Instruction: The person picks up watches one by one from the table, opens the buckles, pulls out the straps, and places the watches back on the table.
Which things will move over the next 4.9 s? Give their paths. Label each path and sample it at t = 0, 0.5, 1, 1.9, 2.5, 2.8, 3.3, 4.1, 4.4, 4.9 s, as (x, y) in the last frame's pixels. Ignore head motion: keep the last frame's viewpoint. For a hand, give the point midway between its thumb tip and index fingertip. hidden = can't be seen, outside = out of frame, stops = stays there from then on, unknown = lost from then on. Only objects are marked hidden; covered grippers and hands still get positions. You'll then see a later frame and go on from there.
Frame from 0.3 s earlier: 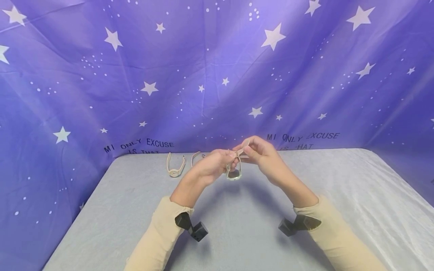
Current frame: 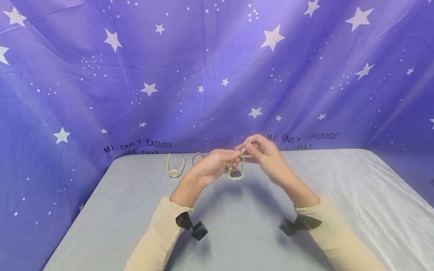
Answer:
right hand: (248, 148) (247, 149) (247, 150) (247, 146) (249, 145) (247, 143) (245, 148) (246, 147) (245, 149) (240, 156)

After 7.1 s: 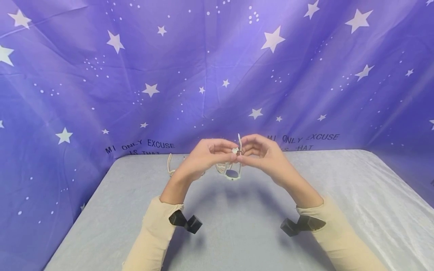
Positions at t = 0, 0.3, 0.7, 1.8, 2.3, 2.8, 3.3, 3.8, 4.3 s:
pale mint wristwatch: (232, 177) (233, 176) (234, 174) (235, 175) (235, 176) (235, 176) (235, 175) (233, 168) (233, 167)
left hand: (239, 154) (240, 155) (239, 153) (239, 154) (239, 155) (238, 155) (236, 151) (229, 141) (228, 140)

